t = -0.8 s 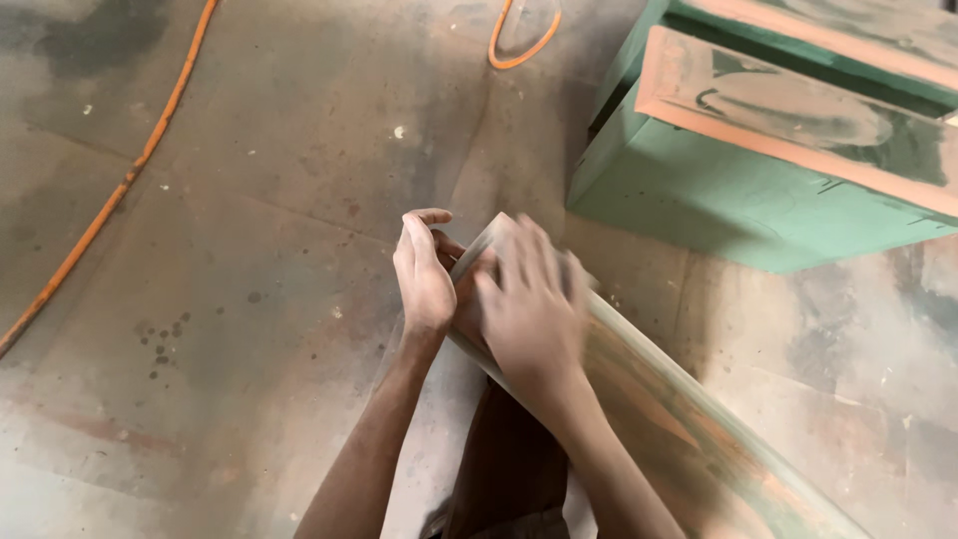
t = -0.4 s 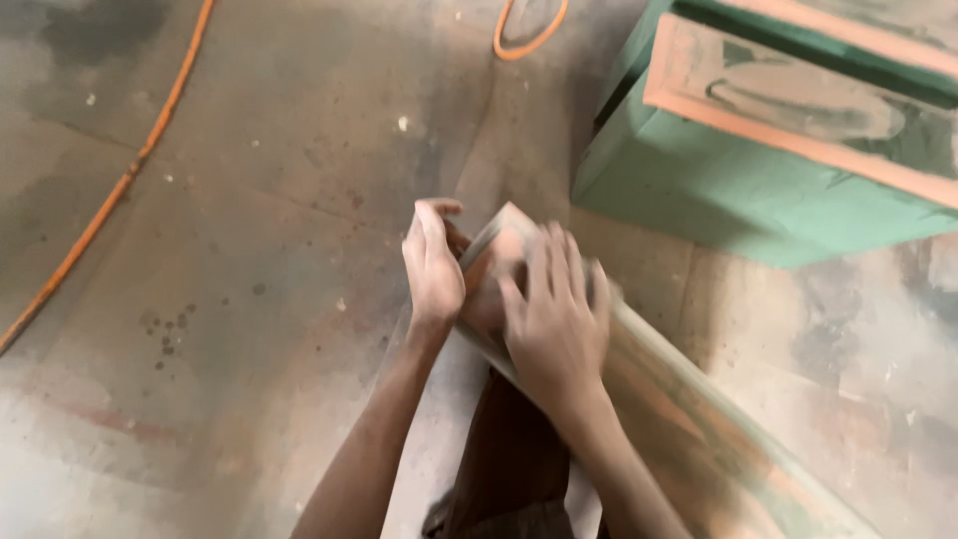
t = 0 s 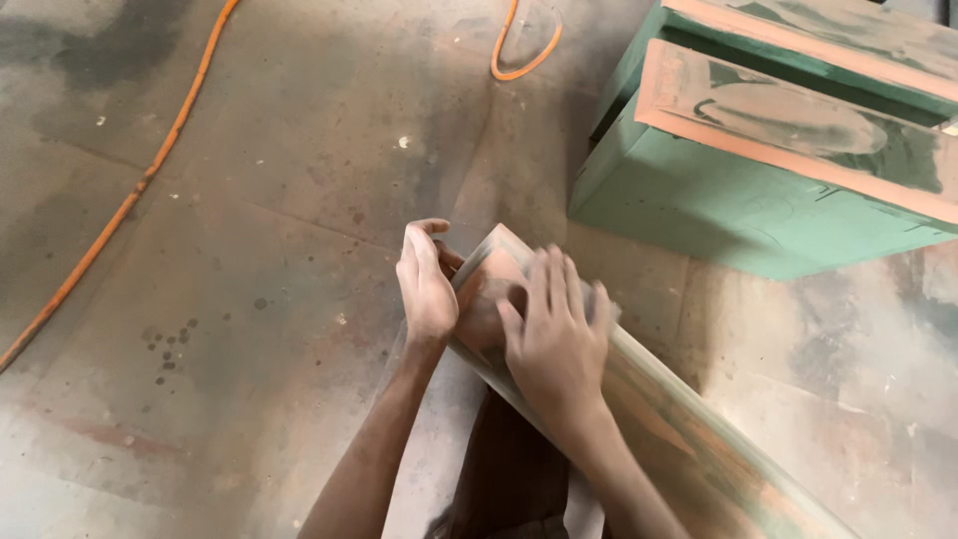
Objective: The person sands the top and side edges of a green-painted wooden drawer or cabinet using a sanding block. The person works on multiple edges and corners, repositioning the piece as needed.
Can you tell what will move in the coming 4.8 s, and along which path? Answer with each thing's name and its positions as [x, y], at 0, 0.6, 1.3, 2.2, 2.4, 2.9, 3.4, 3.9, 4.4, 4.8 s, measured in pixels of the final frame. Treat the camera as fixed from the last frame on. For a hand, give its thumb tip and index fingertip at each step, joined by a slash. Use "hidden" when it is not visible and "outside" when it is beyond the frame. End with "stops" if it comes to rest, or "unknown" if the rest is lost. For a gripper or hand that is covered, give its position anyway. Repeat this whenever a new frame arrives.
green wooden drawer with sanded front: [644, 425] [643, 435] [644, 423] [647, 438] [645, 433] [642, 426] [646, 416] [633, 416] [646, 408] [630, 387]
small dark sanding block: [536, 299] hidden hidden hidden [536, 298] [529, 277] hidden hidden hidden hidden
left hand: [416, 229]/[447, 226] [421, 225]/[450, 221] [426, 221]/[451, 214] [424, 225]/[453, 221] [425, 223]/[452, 217] [424, 222]/[453, 216] [428, 219]/[452, 214] [414, 216]/[448, 212] [418, 206]/[458, 206] [488, 206]/[489, 194]
right hand: [504, 302]/[541, 253] [481, 249]/[506, 212] [481, 254]/[514, 204] [465, 212]/[503, 181] [495, 308]/[532, 253] [491, 285]/[534, 239] [526, 299]/[565, 269] [456, 245]/[483, 207] [506, 279]/[553, 254] [663, 410]/[694, 372]

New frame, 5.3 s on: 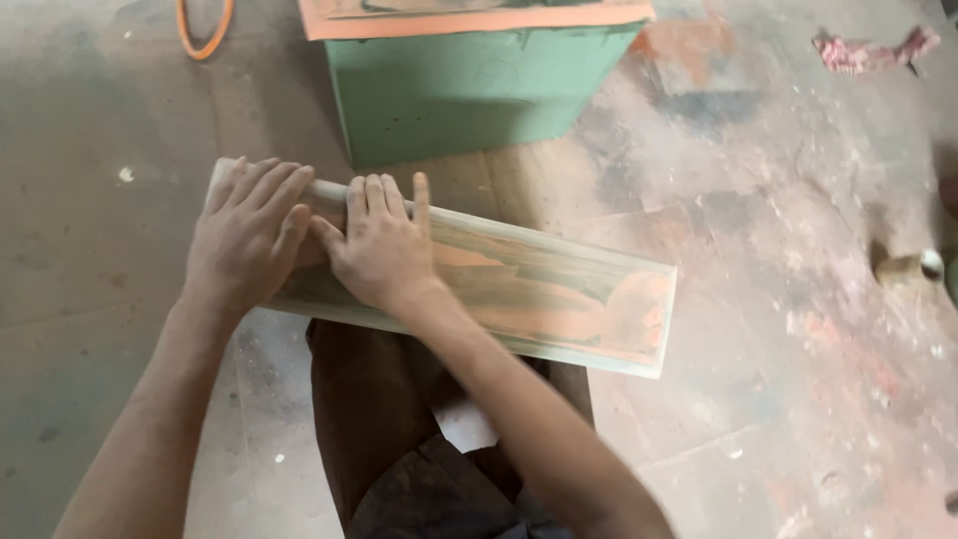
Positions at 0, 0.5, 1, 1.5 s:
green wooden drawer with sanded front: [446, 269] [460, 264] [505, 249] [506, 235]
left hand: [299, 206]/[299, 167] [276, 201]/[261, 170] [233, 195]/[255, 208] [242, 187]/[262, 201]
right hand: [331, 220]/[366, 177] [484, 230]/[519, 210] [261, 163]/[252, 115] [258, 173]/[255, 124]

